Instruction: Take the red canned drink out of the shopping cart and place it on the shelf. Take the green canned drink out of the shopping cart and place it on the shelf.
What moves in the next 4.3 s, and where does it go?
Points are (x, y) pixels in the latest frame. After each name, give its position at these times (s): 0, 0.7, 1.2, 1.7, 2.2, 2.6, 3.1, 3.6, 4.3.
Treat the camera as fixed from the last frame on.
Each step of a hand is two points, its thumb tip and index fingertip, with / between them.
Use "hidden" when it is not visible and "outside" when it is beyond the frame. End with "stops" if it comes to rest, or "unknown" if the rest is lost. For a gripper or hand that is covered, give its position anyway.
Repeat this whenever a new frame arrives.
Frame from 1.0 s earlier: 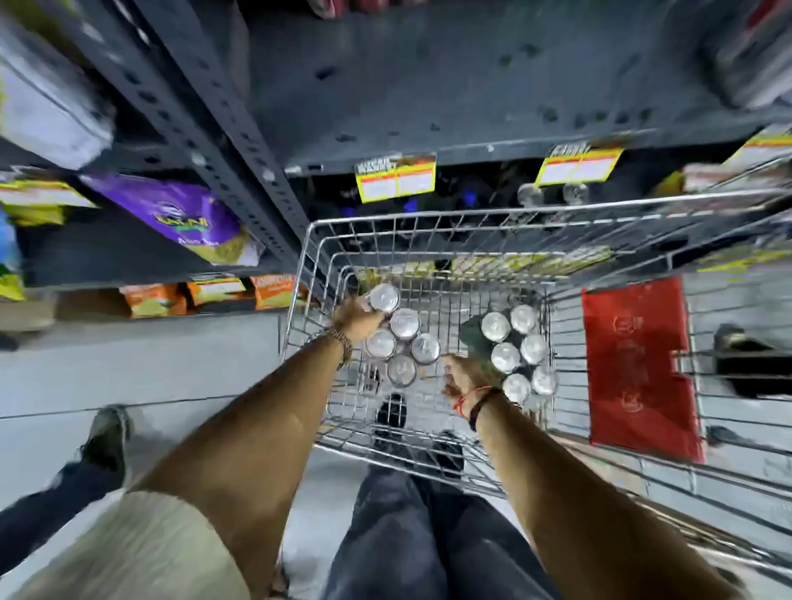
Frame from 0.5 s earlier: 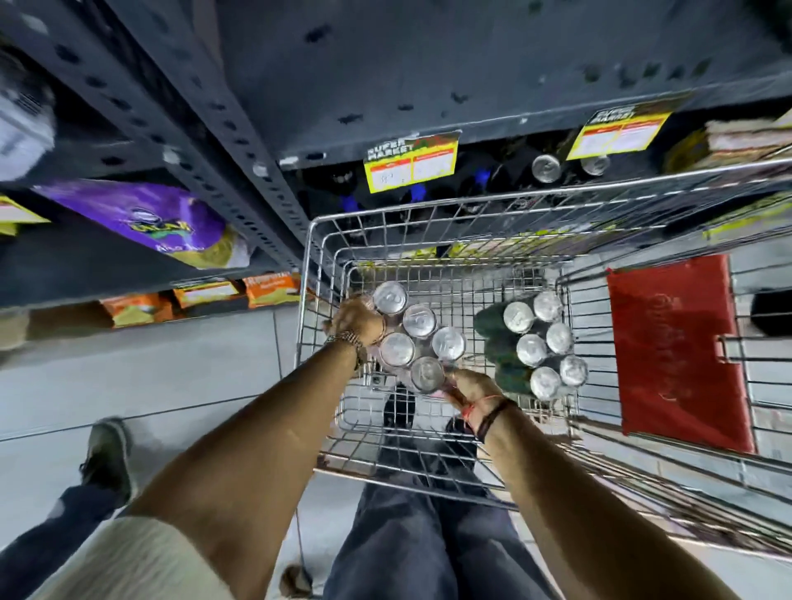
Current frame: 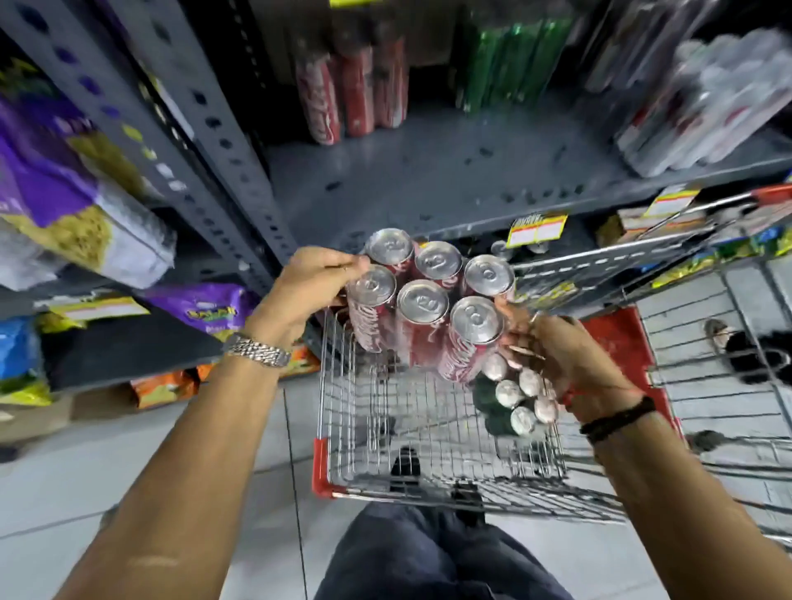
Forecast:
red Coca-Cola can six-pack: (427, 309) (407, 160) (381, 164) stops
green can six-pack: (515, 396) (515, 396) (515, 396) (521, 391) (518, 391) (574, 325) (600, 157) (557, 115) (554, 116)
left hand: (371, 260)/(372, 261) (354, 132)/(351, 136) (424, 252)/(429, 237) (491, 374)/(482, 371) (484, 369)/(485, 368) (514, 306)/(507, 300) (571, 122)/(526, 133) (528, 94)/(498, 106) (553, 140)/(500, 118)
right hand: (496, 305)/(497, 317) (467, 123)/(474, 132) (554, 299)/(546, 298) (550, 419)/(546, 422) (548, 417)/(546, 419) (650, 345)/(648, 361) (677, 139)/(672, 155) (615, 72)/(636, 84) (584, 131)/(607, 75)

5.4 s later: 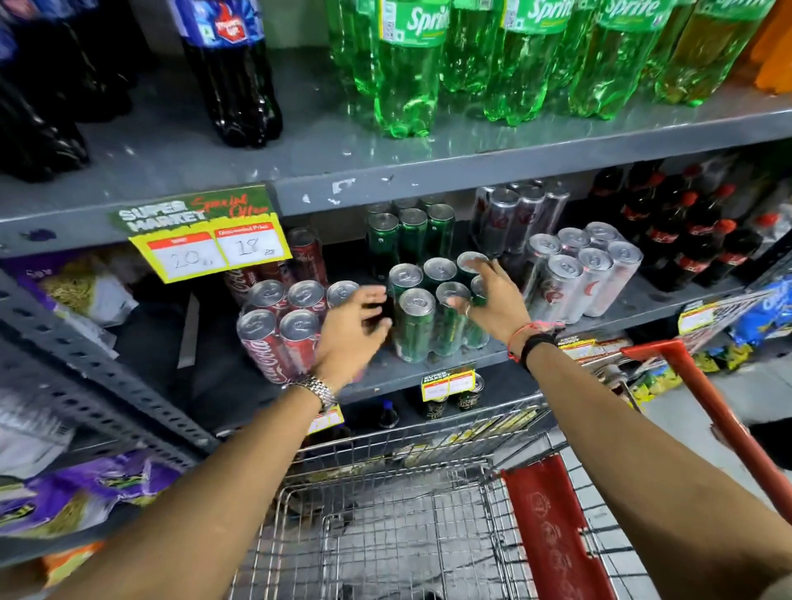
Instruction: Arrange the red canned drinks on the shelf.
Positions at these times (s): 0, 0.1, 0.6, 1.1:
red Coca-Cola can six-pack: (297, 329) (309, 330) (329, 328) (317, 333)
left hand: (388, 322)/(383, 296) (347, 313)/(355, 289) (278, 352)/(274, 326) (251, 364)/(246, 341)
right hand: (451, 301)/(464, 265) (432, 292)/(437, 270) (334, 344)/(351, 313) (322, 344)/(323, 315)

